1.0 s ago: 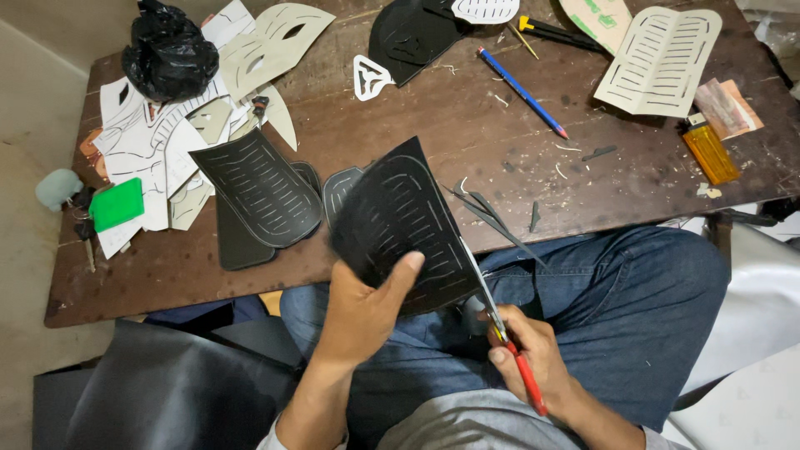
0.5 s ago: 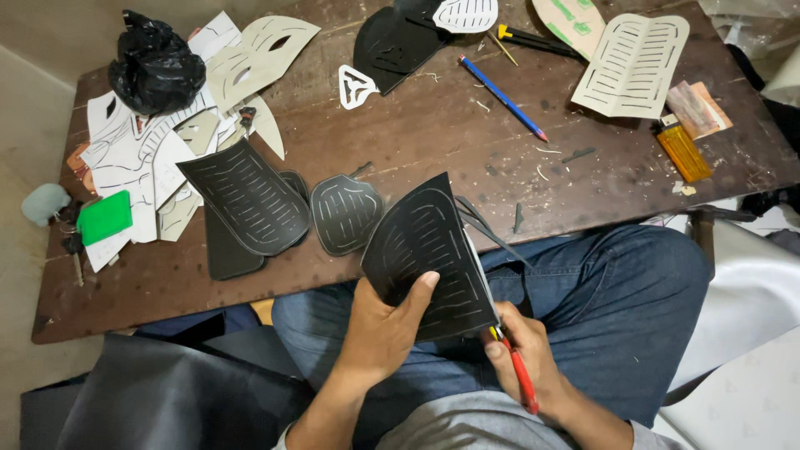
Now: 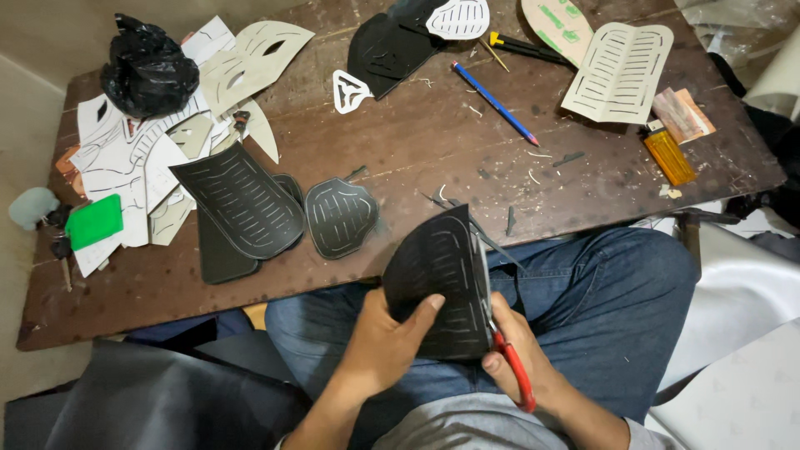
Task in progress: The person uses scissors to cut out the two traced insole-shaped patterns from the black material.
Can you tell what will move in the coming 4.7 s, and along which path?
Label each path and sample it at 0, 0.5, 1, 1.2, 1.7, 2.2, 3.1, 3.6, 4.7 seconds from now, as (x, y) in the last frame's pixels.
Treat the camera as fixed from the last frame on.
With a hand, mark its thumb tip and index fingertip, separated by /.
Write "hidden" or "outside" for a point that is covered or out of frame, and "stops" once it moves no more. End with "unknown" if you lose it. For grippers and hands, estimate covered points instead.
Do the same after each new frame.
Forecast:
scissors with red and yellow handles: (495, 331) (495, 329) (496, 320) (495, 324) (489, 339) (480, 338) (482, 333) (486, 321) (482, 336)
black insole-shaped piece with traced lines: (438, 283) (440, 285) (431, 310) (420, 317) (385, 325) (365, 284) (370, 293) (383, 287) (390, 255)
left hand: (437, 295)/(440, 301) (442, 301)/(447, 307) (433, 320)/(436, 323) (420, 326)/(421, 322) (347, 311)/(373, 310) (414, 291)/(441, 278) (420, 305)/(434, 301) (419, 310)/(399, 339) (394, 293)/(403, 291)
right hand: (491, 361)/(465, 316) (491, 354)/(470, 318) (495, 352)/(475, 324) (493, 356)/(471, 324) (489, 363)/(467, 340) (473, 367)/(459, 335) (475, 354)/(460, 332) (484, 347)/(467, 328) (478, 357)/(458, 334)

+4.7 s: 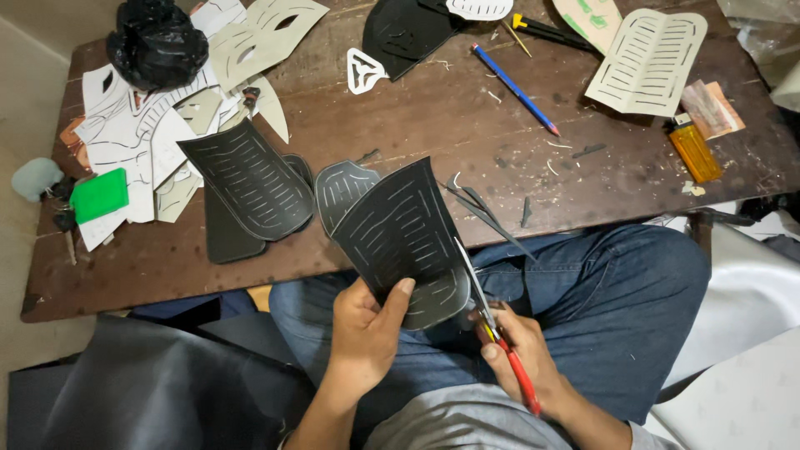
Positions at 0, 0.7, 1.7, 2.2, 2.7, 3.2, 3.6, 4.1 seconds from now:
scissors with red and yellow handles: (492, 326) (494, 324) (504, 317) (480, 312) (523, 296) (521, 317) (519, 317) (512, 328)
black insole-shaped piece with traced lines: (402, 241) (428, 264) (373, 237) (434, 272) (303, 190) (302, 177) (378, 183) (388, 132)
black insole-shaped piece with traced lines: (249, 179) (249, 179) (249, 179) (249, 179) (249, 179) (268, 121) (362, 166) (376, 110)
left hand: (406, 280)/(414, 278) (428, 300)/(433, 306) (351, 271)/(359, 262) (404, 304)/(407, 288) (297, 236)/(271, 218) (278, 201)/(225, 139) (338, 205)/(322, 173) (339, 149)/(333, 116)
right hand: (490, 348)/(467, 324) (492, 349)/(477, 333) (503, 343)/(484, 312) (492, 341)/(453, 289) (524, 322)/(502, 292) (512, 335)/(503, 314) (509, 335)/(503, 316) (500, 341)/(496, 324)

